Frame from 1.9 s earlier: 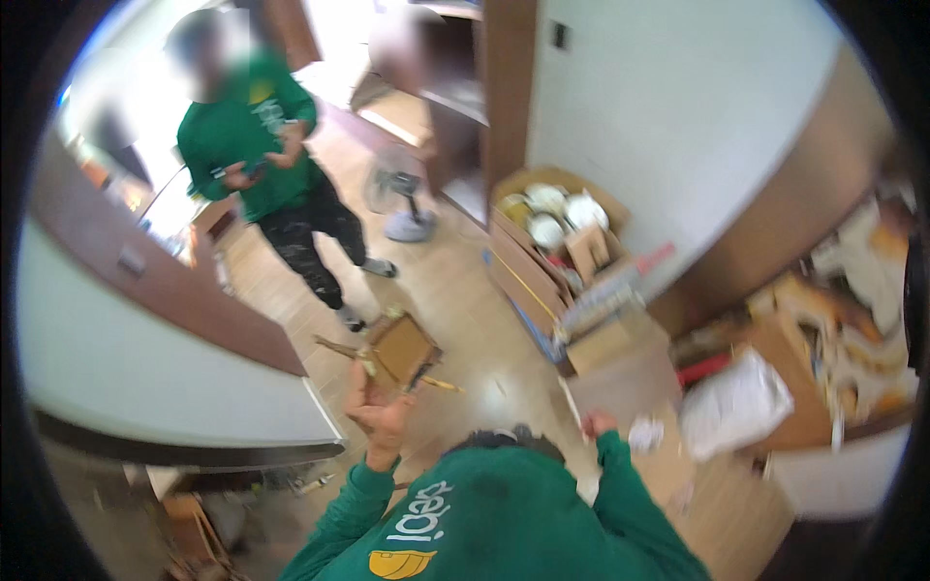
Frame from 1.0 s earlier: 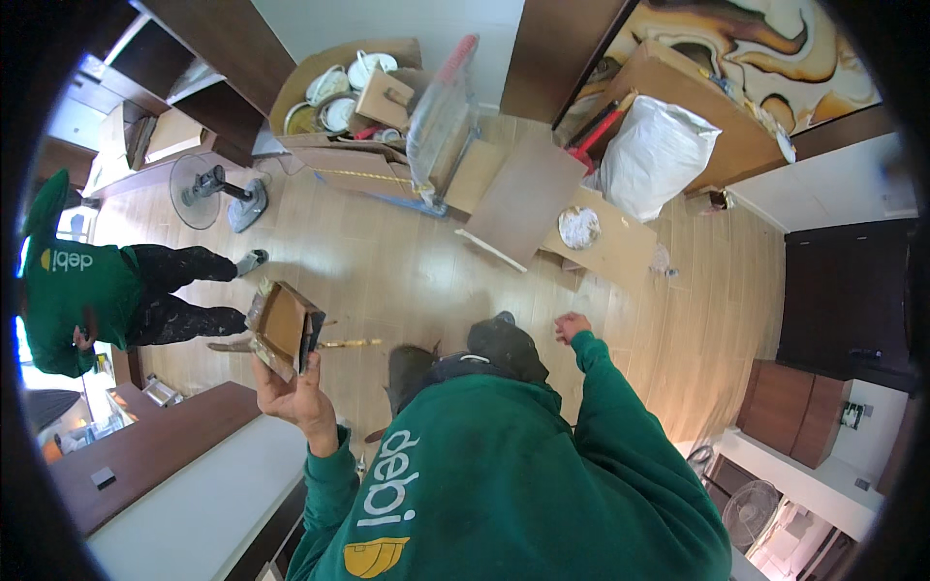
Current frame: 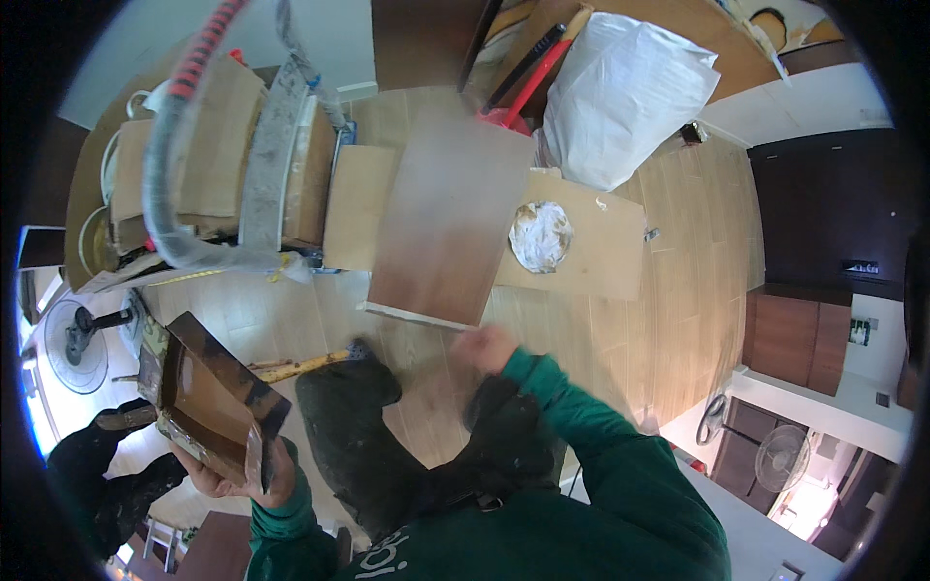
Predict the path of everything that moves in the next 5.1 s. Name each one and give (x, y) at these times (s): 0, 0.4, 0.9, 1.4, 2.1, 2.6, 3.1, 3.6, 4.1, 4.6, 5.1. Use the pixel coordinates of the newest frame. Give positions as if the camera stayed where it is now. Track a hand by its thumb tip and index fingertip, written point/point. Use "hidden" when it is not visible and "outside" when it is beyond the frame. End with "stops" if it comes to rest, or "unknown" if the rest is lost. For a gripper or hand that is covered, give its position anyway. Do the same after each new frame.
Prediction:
small square tray of brown paint with a brush underneath: (212, 399) (387, 305) (366, 393) (376, 466) (340, 489) (329, 469) (338, 463) (348, 428) (381, 397) (353, 393) (342, 434)
stained white rag: (541, 235) (544, 222) (581, 223) (554, 223) (415, 242) (400, 279) (398, 281) (562, 216) stops
left hand: (248, 440)/(170, 412) (412, 346)/(345, 300) (396, 415)/(337, 405) (405, 467)/(355, 484) (368, 495)/(335, 499) (357, 477)/(320, 486) (364, 468)/(329, 475) (375, 436)/(336, 443) (408, 408)/(358, 402) (381, 403)/(338, 399) (371, 441)/(326, 446)
right hand: (462, 352)/(460, 349) (537, 229)/(543, 218) (582, 215)/(580, 200) (544, 235)/(554, 215) (416, 261)/(399, 252) (408, 304)/(385, 298) (404, 299)/(382, 292) (555, 208)/(563, 188) (440, 341)/(431, 331) (481, 297)/(475, 288) (363, 289)/(359, 279)

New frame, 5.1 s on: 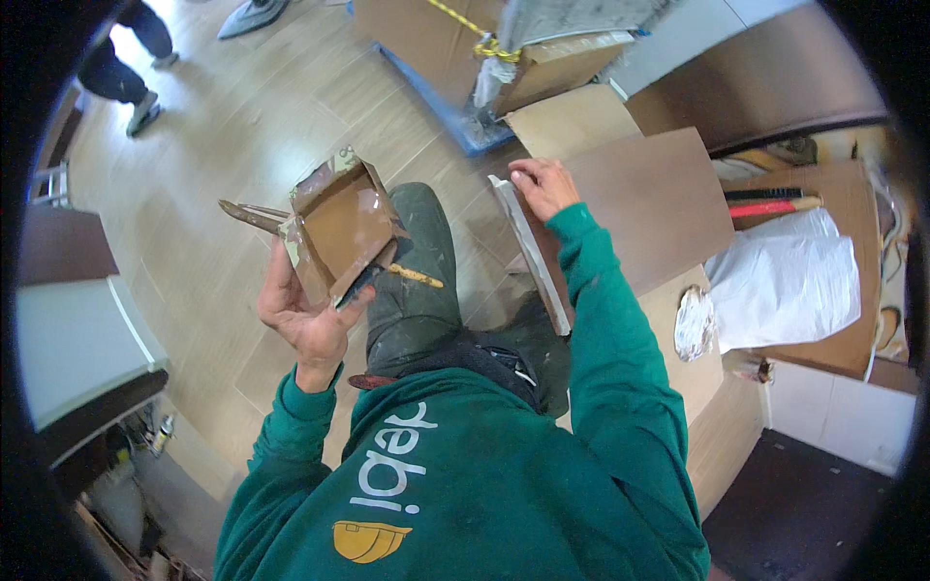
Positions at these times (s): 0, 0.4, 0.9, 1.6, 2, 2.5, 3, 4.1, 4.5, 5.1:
small square tray of brown paint with a brush underneath: (344, 228) (319, 250) (335, 243) (473, 252) (525, 267) (544, 264) (496, 190) (517, 200) (513, 198) (509, 199)
thin long paintbrush: hidden hidden hidden hidden hidden hidden (650, 212) (635, 210) (641, 227) (656, 239)
left hand: (370, 286)/(298, 218) (343, 299)/(284, 242) (359, 294)/(296, 236) (470, 303)/(435, 219) (511, 331)/(503, 214) (517, 321)/(517, 213) (487, 237)/(465, 155) (497, 248)/(487, 153) (492, 248)/(485, 153) (487, 252)/(481, 161)
right hand: (516, 173)/(516, 164) (498, 192)/(508, 189) (533, 250)/(531, 189) (612, 265)/(615, 234) (546, 243)/(527, 242) (546, 236)/(533, 218) (711, 269)/(702, 250) (676, 226)/(665, 211) (700, 239)/(688, 220) (722, 260)/(705, 241)

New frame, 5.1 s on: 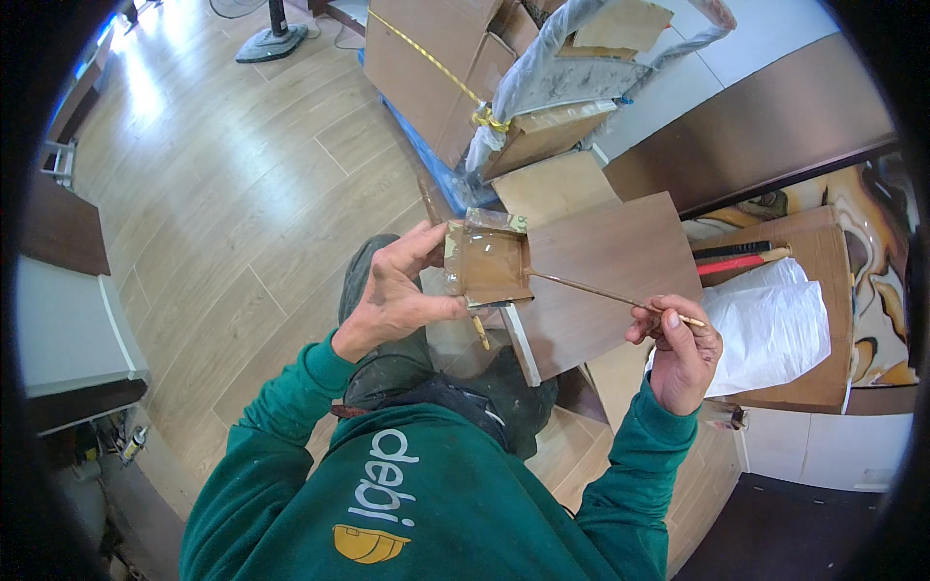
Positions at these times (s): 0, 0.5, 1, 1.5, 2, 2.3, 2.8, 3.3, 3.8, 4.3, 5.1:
small square tray of brown paint with a brush underneath: (491, 261) (458, 238) (303, 273) (306, 276) (315, 274) (320, 273) (316, 275) (318, 274) (323, 273) (326, 272) (417, 279)
thin long paintbrush: (616, 298) (617, 286) (551, 279) (545, 262) (545, 265) (547, 265) (541, 247) (551, 278) (548, 271) (551, 276) (599, 316)
left hand: (469, 307)/(469, 227) (445, 286)/(429, 206) (315, 322)/(269, 264) (318, 323)/(267, 261) (324, 322)/(273, 259) (329, 320)/(281, 256) (326, 324)/(277, 261) (330, 319)/(281, 256) (332, 321)/(287, 259) (336, 317)/(292, 255) (415, 322)/(388, 247)
right hand: (674, 313)/(660, 298) (675, 291)/(656, 284) (587, 273)/(573, 274) (575, 254)/(563, 256) (572, 255)/(561, 257) (575, 255)/(562, 258) (567, 238)/(555, 241) (579, 267)/(566, 269) (574, 261)/(562, 264) (575, 266)/(564, 269) (656, 315)/(634, 308)

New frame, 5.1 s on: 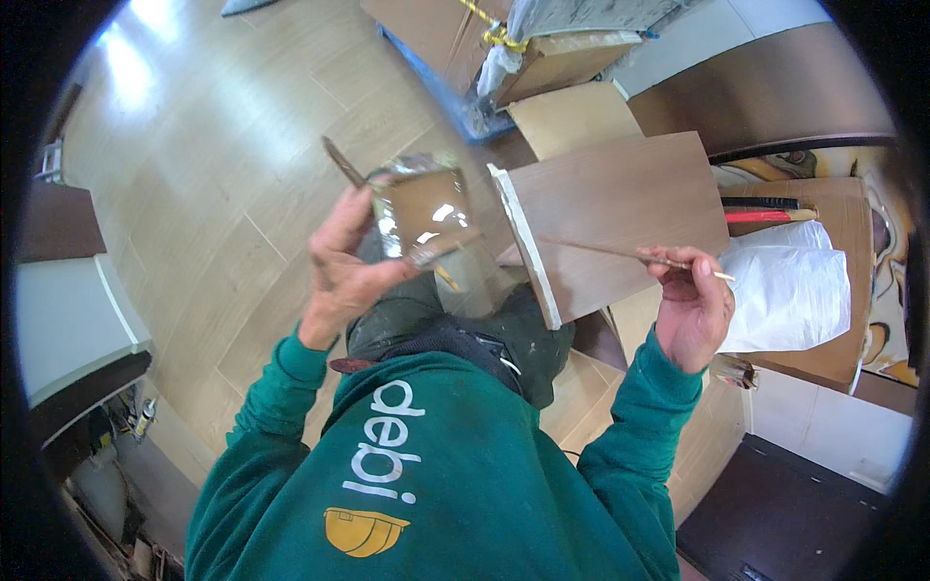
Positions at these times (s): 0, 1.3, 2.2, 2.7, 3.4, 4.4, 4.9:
small square tray of brown paint with a brush underneath: (424, 211) (512, 252) (494, 223) (365, 199) (354, 217) (366, 218) (362, 213)
thin long paintbrush: (636, 257) (632, 290) (632, 286) (590, 258) (577, 256) (584, 262) (572, 236)
left hand: (423, 261)/(390, 175) (490, 300)/(495, 204) (473, 285)/(466, 179) (365, 261)/(323, 176) (349, 277)/(312, 196) (360, 277)/(323, 194) (354, 271)/(318, 192)
right hand: (701, 263)/(676, 252) (697, 314)/(672, 290) (685, 326)/(664, 295) (626, 265)/(611, 255) (603, 259)/(588, 251) (607, 262)/(592, 256) (599, 241)/(584, 232)

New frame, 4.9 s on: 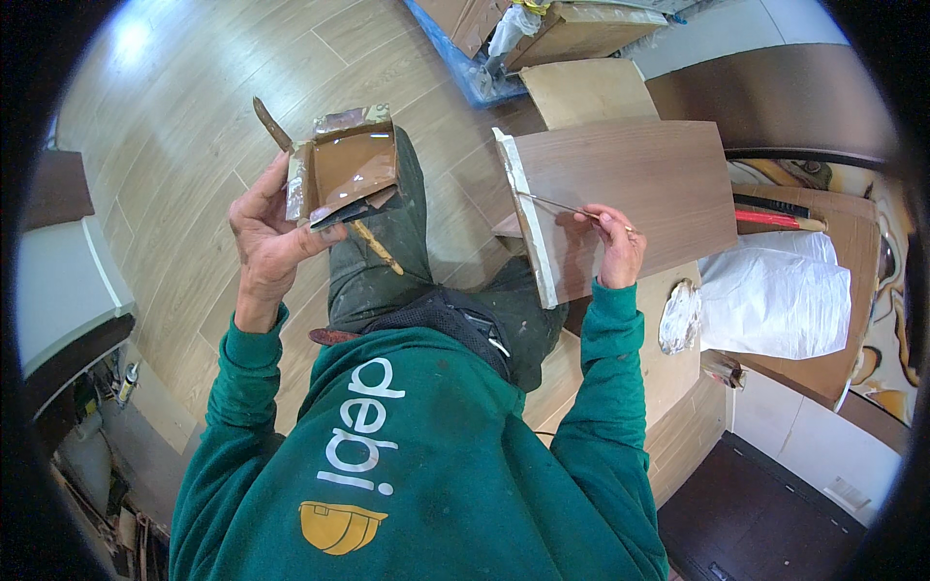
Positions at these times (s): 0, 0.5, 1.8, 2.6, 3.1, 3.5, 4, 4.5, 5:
small square tray of brown paint with a brush underneath: (349, 168) (357, 163) (349, 166) (380, 166) (380, 179) (375, 181) (383, 188) (426, 192) (533, 254)
brown wooden panel with a taped edge: (619, 206) (619, 206) (619, 206) (619, 206) (624, 205) (638, 220) stops
thin long paintbrush: (577, 212) (575, 215) hidden (540, 324) (559, 334) (600, 349) (599, 353) (648, 409) (683, 385)
left hand: (336, 232)/(303, 144) (343, 228)/(312, 141) (342, 226)/(311, 142) (354, 230)/(345, 140) (357, 247)/(353, 151) (349, 247)/(343, 156) (356, 251)/(354, 158) (403, 260)/(400, 155) (488, 294)/(517, 204)
right hand: (605, 220)/(590, 209) (604, 217)/(589, 210) (664, 278)/(643, 277) (577, 285)/(552, 293) (590, 288)/(565, 303) (626, 302)/(602, 326) (623, 312)/(600, 328) (712, 392)/(680, 378) (729, 417)/(709, 385)

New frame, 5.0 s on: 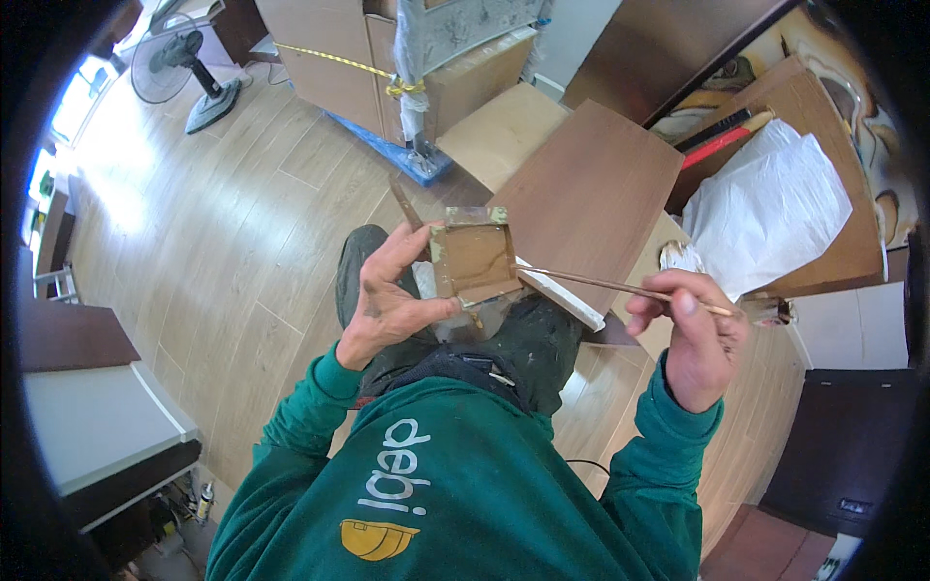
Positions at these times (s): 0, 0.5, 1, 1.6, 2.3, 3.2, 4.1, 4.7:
small square tray of brown paint with a brush underneath: (474, 257) (477, 257) (469, 247) (406, 240) (322, 268) (334, 261) stops
thin long paintbrush: (625, 288) (574, 251) (602, 266) (631, 278) (602, 265) (596, 264) (583, 258) (589, 258)
left hand: (455, 300)/(444, 227) (459, 298)/(448, 220) (455, 294)/(444, 215) (407, 293)/(372, 219) (332, 318)/(285, 263) (339, 310)/(295, 256) stops
right hand: (689, 291)/(656, 277) (622, 253)/(595, 244) (664, 268)/(635, 258) (662, 271)/(643, 267) (620, 248)/(607, 257) (614, 244)/(603, 253) (601, 239)/(589, 247) (604, 240)/(593, 248)

